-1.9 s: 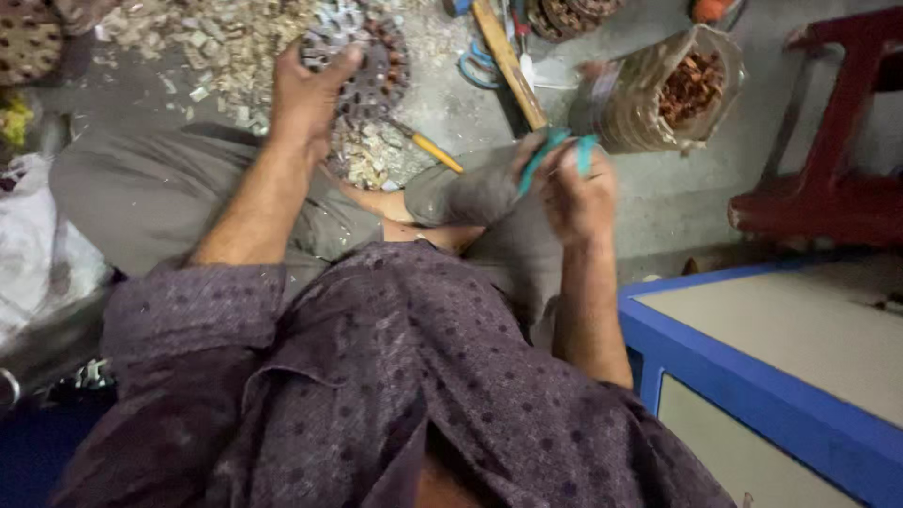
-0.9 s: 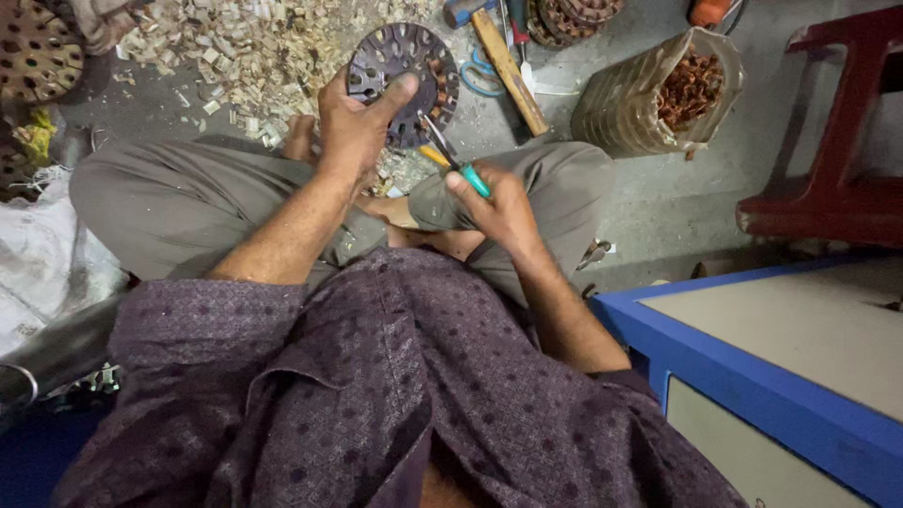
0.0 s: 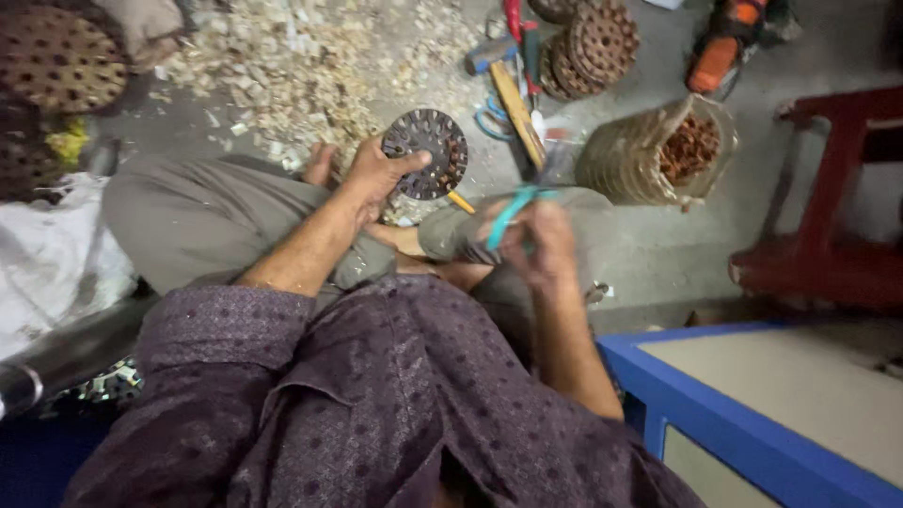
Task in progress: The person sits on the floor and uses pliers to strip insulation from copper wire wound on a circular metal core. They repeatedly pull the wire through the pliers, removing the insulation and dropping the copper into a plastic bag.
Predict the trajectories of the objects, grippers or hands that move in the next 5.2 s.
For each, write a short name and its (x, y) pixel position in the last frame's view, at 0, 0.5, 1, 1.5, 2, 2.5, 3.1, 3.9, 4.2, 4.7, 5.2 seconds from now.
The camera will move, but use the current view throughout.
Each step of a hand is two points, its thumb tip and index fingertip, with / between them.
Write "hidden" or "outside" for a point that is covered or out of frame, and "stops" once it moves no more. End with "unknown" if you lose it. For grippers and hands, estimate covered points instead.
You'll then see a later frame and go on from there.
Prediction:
round slotted metal core: (425, 154) (426, 128) (424, 124) (442, 153) (436, 142) (437, 139) (434, 135) (447, 163) (422, 163) (438, 127) (430, 124)
teal-handled pliers: (525, 198) (572, 182) (478, 201) (455, 236) (458, 228) (607, 196) (490, 216) (457, 247) (441, 261) (501, 267) (580, 199)
small copper coil: hidden hidden (443, 157) (440, 200) (448, 189) (657, 143) hidden hidden hidden hidden hidden
small copper coil: hidden hidden hidden hidden hidden hidden (450, 167) (443, 206) (423, 218) (492, 221) hidden
left hand: (429, 157)/(427, 139) (431, 134)/(429, 120) (427, 119)/(422, 109) (439, 142)/(445, 126) (430, 140)/(433, 130) (426, 127)/(428, 132) (434, 126)/(429, 121) (438, 159)/(447, 142) (405, 148)/(440, 141) (446, 124)/(424, 109) (429, 120)/(438, 114)
right hand: (549, 210)/(510, 215) (585, 191)/(564, 189) (473, 226)/(473, 229) (485, 231)/(475, 277) (484, 246)/(469, 280) (615, 210)/(595, 233) (489, 240)/(485, 246) (482, 243)/(471, 283) (467, 245)/(450, 286) (512, 284)/(510, 297) (582, 211)/(560, 210)

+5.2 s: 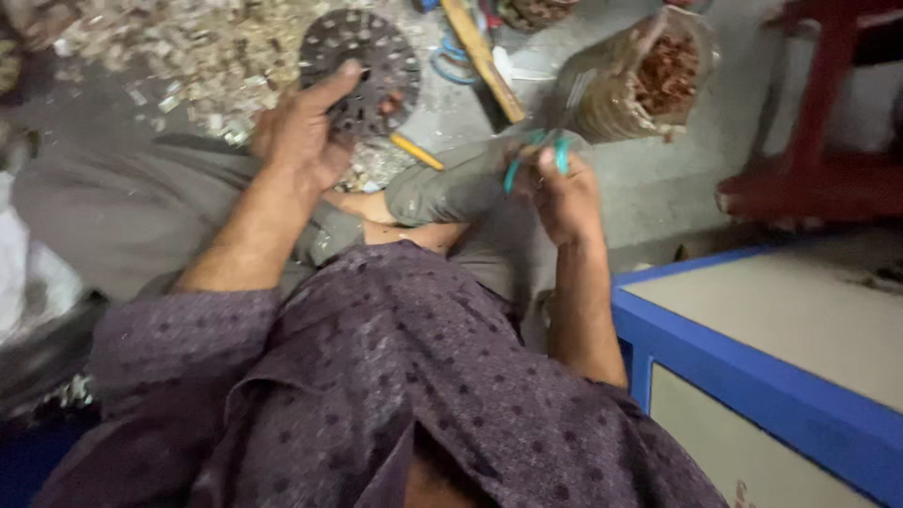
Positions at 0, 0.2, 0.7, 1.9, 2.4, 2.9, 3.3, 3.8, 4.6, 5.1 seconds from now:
round slotted metal core: (360, 73) (375, 81) (375, 95) (361, 89) (365, 90) (385, 104) (375, 114) (337, 95) (338, 80) (379, 100)
teal-handled pliers: (543, 144) (463, 181) (424, 170) (606, 122) (440, 175) (425, 186) (409, 198) (492, 125) (527, 128) (454, 135)
small copper coil: hidden hidden hidden (391, 118) (392, 124) (407, 145) (389, 160) (494, 70) hidden hidden
left hand: (356, 69)/(368, 61) (367, 72)/(359, 62) (384, 95)/(382, 86) (348, 88)/(348, 74) (357, 77)/(360, 79) (378, 97)/(377, 98) (362, 96)/(364, 94) (319, 76)/(318, 74) (349, 90)/(330, 69) (382, 134)/(398, 125)
right hand: (545, 157)/(523, 158) (457, 202)/(453, 199) (418, 189)/(427, 207) (630, 116)/(597, 100) (439, 201)/(436, 203) (440, 185)/(442, 224) (422, 201)/(428, 233) (478, 139)/(470, 156) (539, 113)/(514, 121) (434, 137)/(445, 126)

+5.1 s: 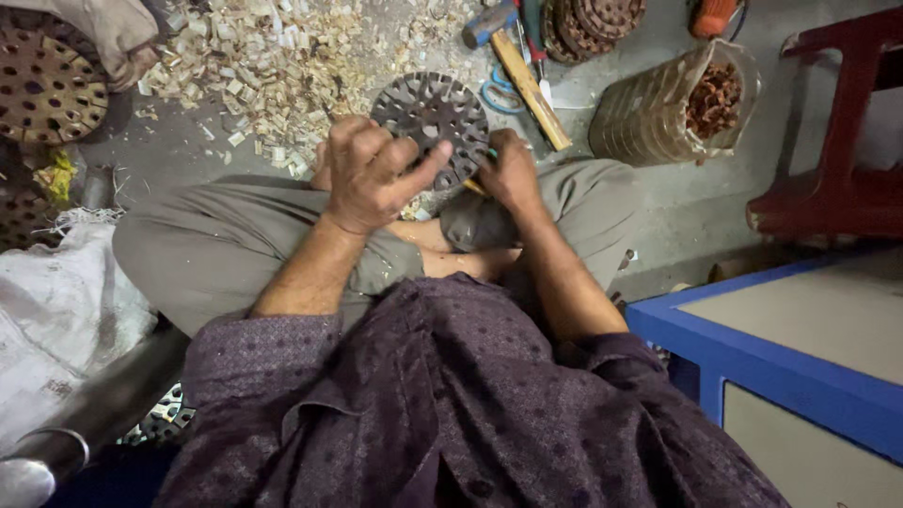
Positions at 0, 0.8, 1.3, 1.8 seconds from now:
round slotted metal core: (430, 130) (449, 108) (443, 123) hidden
left hand: (432, 161)/(449, 152) (406, 112)/(405, 104) (423, 119)/(423, 106) (422, 113)/(420, 96)
right hand: (470, 157)/(480, 147) (477, 130)/(484, 108) (431, 181)/(454, 75) unknown

